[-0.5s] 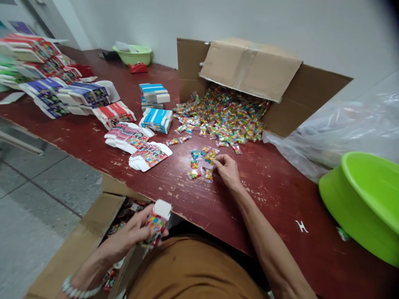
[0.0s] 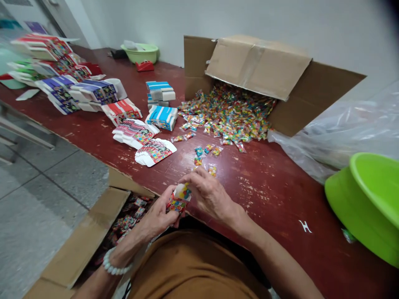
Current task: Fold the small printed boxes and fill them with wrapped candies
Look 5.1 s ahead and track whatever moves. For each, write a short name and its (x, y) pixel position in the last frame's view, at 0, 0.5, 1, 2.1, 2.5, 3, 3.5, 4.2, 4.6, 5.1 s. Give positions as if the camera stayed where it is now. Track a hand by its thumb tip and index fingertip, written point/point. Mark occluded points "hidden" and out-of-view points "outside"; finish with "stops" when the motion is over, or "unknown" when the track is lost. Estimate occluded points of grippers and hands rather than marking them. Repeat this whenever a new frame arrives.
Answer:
small red printed box: (178, 200) (175, 205) (174, 208) hidden hidden hidden hidden hidden hidden hidden
small red printed box: (156, 150) (156, 150) (156, 150) (155, 151) (159, 154) (185, 196) (192, 187) (185, 203) (179, 202) (181, 202)
left hand: (179, 215)/(184, 198) (177, 187)/(186, 194) (172, 177)/(190, 182) (124, 194)/(123, 189) (130, 177)/(124, 168) (191, 206)/(198, 205) (203, 192)/(196, 186) (187, 187)/(182, 186) (179, 178)/(191, 183) (178, 180)/(194, 184)
right hand: (192, 184)/(181, 184) (187, 185)/(187, 174) (182, 190)/(177, 195) (165, 153)/(172, 147) (172, 149)/(172, 149) (190, 177)/(188, 175) (198, 180)/(195, 185) (189, 184)/(190, 180) (184, 184)/(185, 189) (189, 187)/(187, 189)

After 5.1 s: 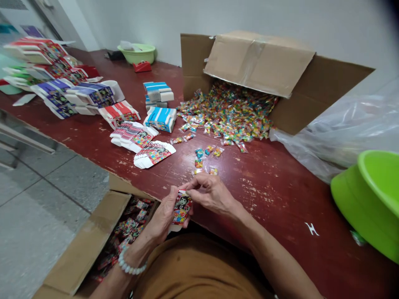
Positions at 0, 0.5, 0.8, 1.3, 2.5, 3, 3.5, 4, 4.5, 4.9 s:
small red printed box: (181, 208) (181, 208) (172, 237) (165, 213) (185, 211) (184, 219) (185, 221) (179, 220) (176, 220) (148, 220)
wrapped yellow candy: (214, 171) (214, 171) (214, 172) (183, 203) hidden hidden hidden hidden hidden hidden
left hand: (178, 185)/(195, 187) (183, 193)/(186, 188) (175, 243)/(175, 234) (172, 221)/(172, 212) (197, 219)/(199, 211) (185, 197)/(196, 207) (189, 202)/(194, 209) (172, 189)/(194, 196) (174, 189)/(191, 197) (146, 200)/(155, 204)
right hand: (189, 191)/(187, 194) (195, 184)/(188, 179) (212, 172)/(215, 171) (187, 192)/(192, 193) (196, 189)/(194, 180) (193, 200)/(189, 199) (188, 202)/(190, 202) (183, 205)/(182, 204) (181, 205)/(180, 211) (171, 186)/(170, 177)

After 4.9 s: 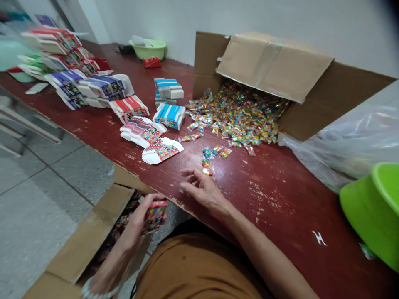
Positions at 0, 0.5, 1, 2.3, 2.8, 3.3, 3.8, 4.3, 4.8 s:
small red printed box: (163, 150) (162, 148) (179, 203) (193, 208) (189, 210) (192, 204) (192, 220) (166, 240) (180, 217)
wrapped yellow-green candy: (208, 172) (208, 172) (208, 172) (208, 172) (208, 172) (208, 172) (205, 173) (200, 189) hidden
left hand: (155, 195)/(162, 199) (150, 170)/(144, 162) (178, 204)/(198, 203) (193, 192)/(187, 190) (190, 186)/(197, 199) (190, 185)/(201, 196) (193, 211)/(193, 203) (168, 247)/(168, 240) (184, 218)/(187, 203)
right hand: (180, 183)/(179, 174) (172, 150)/(179, 145) (188, 176)/(189, 176) (196, 186)/(197, 188) unknown

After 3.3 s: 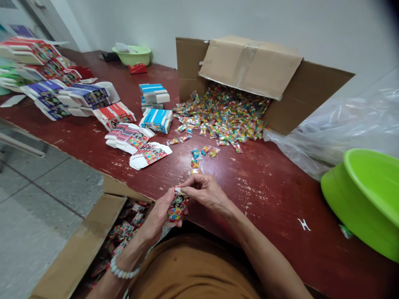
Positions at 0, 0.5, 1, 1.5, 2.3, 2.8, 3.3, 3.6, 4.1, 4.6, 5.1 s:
small red printed box: (178, 206) (179, 222) (155, 244) (166, 220) (166, 222) (162, 222) hidden hidden hidden hidden hidden
small red printed box: (151, 154) (151, 154) (151, 154) (151, 154) (151, 154) (151, 154) (151, 154) (155, 152) (177, 187) (178, 211) (182, 194)
wrapped yellow-green candy: (196, 172) (194, 174) (189, 191) hidden hidden hidden hidden hidden hidden hidden hidden
left hand: (176, 188)/(189, 198) (180, 213)/(182, 206) (157, 252)/(159, 244) (172, 220)/(176, 206) (162, 191)/(177, 191) (165, 195)/(176, 192) (148, 168)/(139, 156) (156, 161)/(147, 154) (177, 200)/(165, 181) (185, 218)/(193, 212) (191, 197)/(187, 189)
right hand: (180, 189)/(183, 191) (192, 173)/(192, 172) (188, 185)/(191, 180) (172, 200)/(170, 203) (172, 204)/(171, 206) (166, 214)/(164, 213) (176, 198)/(173, 195) (179, 197)/(176, 194) (188, 177)/(188, 174) (182, 201)/(180, 180) (188, 187)/(188, 189)

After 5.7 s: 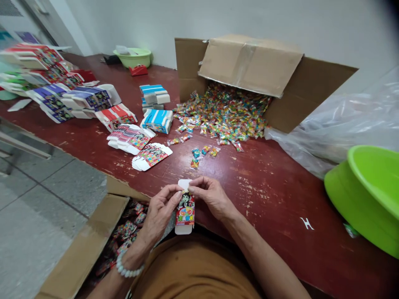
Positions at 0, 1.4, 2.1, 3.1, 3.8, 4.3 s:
small red printed box: (185, 208) (181, 219) (150, 217) (157, 210) (160, 214) (157, 215)
wrapped teal candy: (196, 153) (196, 153) (187, 159) (164, 198) hidden hidden
left hand: (184, 193)/(183, 191) (184, 205)/(186, 197) (160, 224)/(166, 212) (156, 190)/(170, 194) (164, 189)/(174, 195) (154, 186)/(179, 187)
right hand: (188, 189)/(191, 187) (189, 165)/(189, 164) (190, 159)/(190, 160) (166, 188)/(171, 183) (167, 192)/(168, 194) (162, 197)/(163, 201)

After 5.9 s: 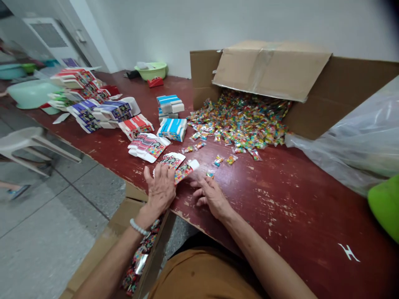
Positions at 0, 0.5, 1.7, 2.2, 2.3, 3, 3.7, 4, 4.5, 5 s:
small red printed box: (182, 173) (189, 221) (193, 218) (187, 221) (187, 219) (184, 223) (162, 258) (169, 228) (165, 240) (169, 246)
wrapped orange and green candy: (211, 173) (211, 173) (211, 173) (211, 173) (211, 173) (211, 173) (204, 183) (176, 211) hidden hidden
left hand: (173, 179)/(177, 172) (185, 215)/(201, 220) (192, 202)/(188, 197) (189, 199)/(197, 198) (189, 199)/(196, 195) (191, 206)/(196, 198) (173, 263)/(180, 250) (179, 234)/(181, 211) (175, 214)/(182, 212) (177, 209)/(190, 208)

